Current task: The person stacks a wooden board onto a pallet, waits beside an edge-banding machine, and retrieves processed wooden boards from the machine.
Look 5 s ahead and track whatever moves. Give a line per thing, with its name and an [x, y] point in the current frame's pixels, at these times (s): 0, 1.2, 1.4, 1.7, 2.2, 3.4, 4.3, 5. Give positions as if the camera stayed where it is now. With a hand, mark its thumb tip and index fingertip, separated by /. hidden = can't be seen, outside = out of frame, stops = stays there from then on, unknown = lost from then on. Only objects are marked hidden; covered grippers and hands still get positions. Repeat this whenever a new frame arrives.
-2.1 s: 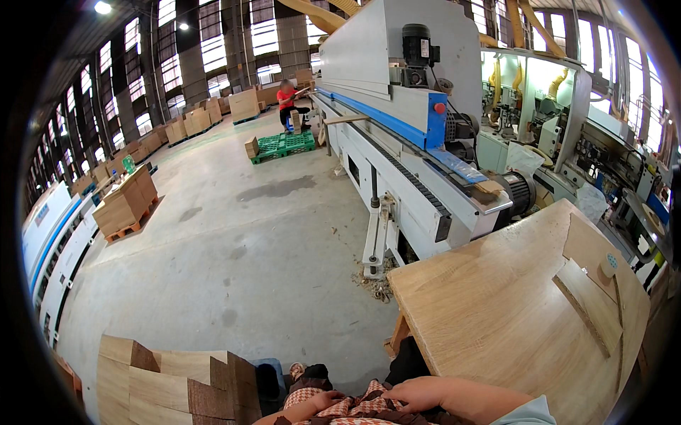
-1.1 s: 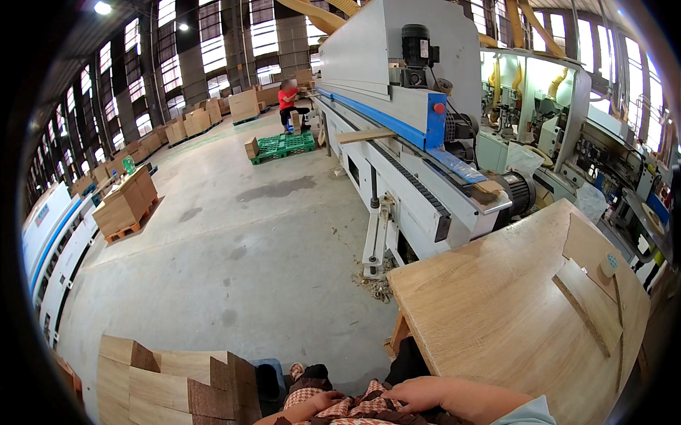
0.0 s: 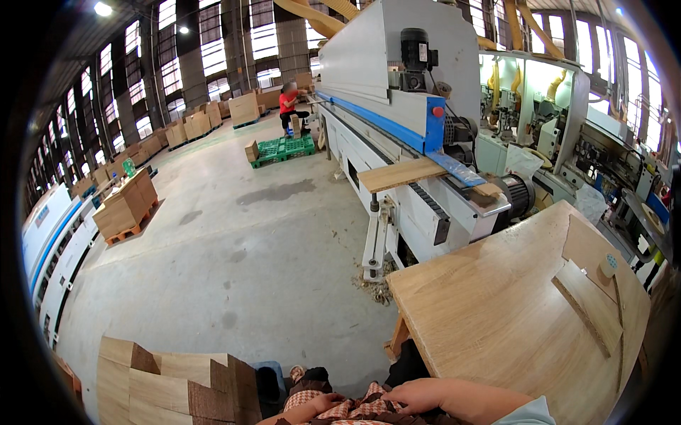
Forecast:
left hand: [343, 403]/[344, 398] [309, 390]/[320, 387] outside outside outside outside outside outside

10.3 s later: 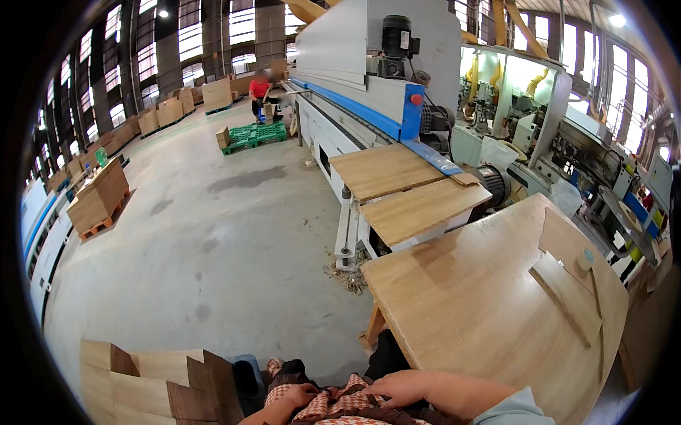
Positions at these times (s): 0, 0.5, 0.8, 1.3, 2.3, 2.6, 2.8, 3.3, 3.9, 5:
left hand: [317, 395]/[317, 393] [316, 395]/[317, 392] [315, 396]/[315, 393] [310, 396]/[310, 393] [336, 390]/[334, 390] [335, 391]/[334, 390] [332, 382]/[333, 381] [320, 387]/[320, 386] [321, 387]/[321, 385] [319, 365]/[321, 365]
right hand: [384, 408]/[363, 394] [382, 409]/[362, 394] [382, 408]/[363, 392] [379, 406]/[360, 390] [366, 395]/[359, 398] [363, 397]/[357, 400] [366, 396]/[359, 400] [372, 391]/[365, 396] [369, 390]/[367, 399] [378, 399]/[358, 395]

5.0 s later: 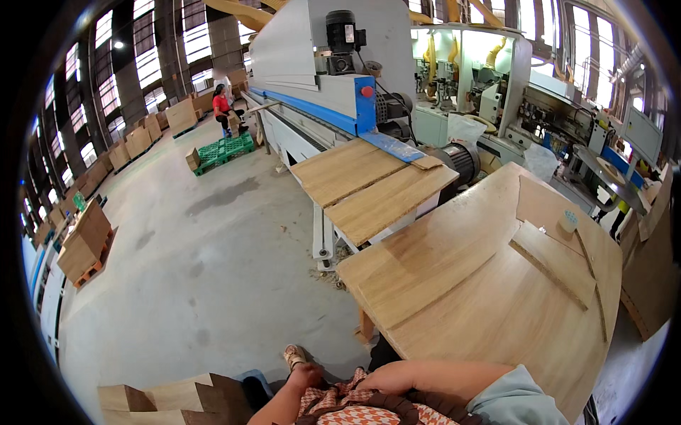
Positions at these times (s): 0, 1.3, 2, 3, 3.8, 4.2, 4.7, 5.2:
light wood-grain rectangular board: [389, 200] [422, 251] [448, 265] [448, 265] [448, 265] [448, 265] [448, 265] hidden
light wood-grain rectangular board: [359, 175] [359, 175] [359, 175] [359, 175] [432, 224] [447, 251] [435, 252] [433, 251]
left hand: [320, 368]/[321, 368] [373, 294]/[374, 286] [364, 317]/[357, 314] [377, 275]/[368, 261] [350, 266]/[349, 254] [358, 284]/[355, 284] [389, 309]/[365, 274] [400, 306]/[386, 277]
right hand: [378, 394]/[358, 393] [365, 397]/[351, 391] [360, 395]/[354, 394] [375, 396]/[361, 395] [361, 397]/[353, 398] [362, 396]/[350, 394] [364, 394]/[363, 393] [366, 400]/[361, 398]

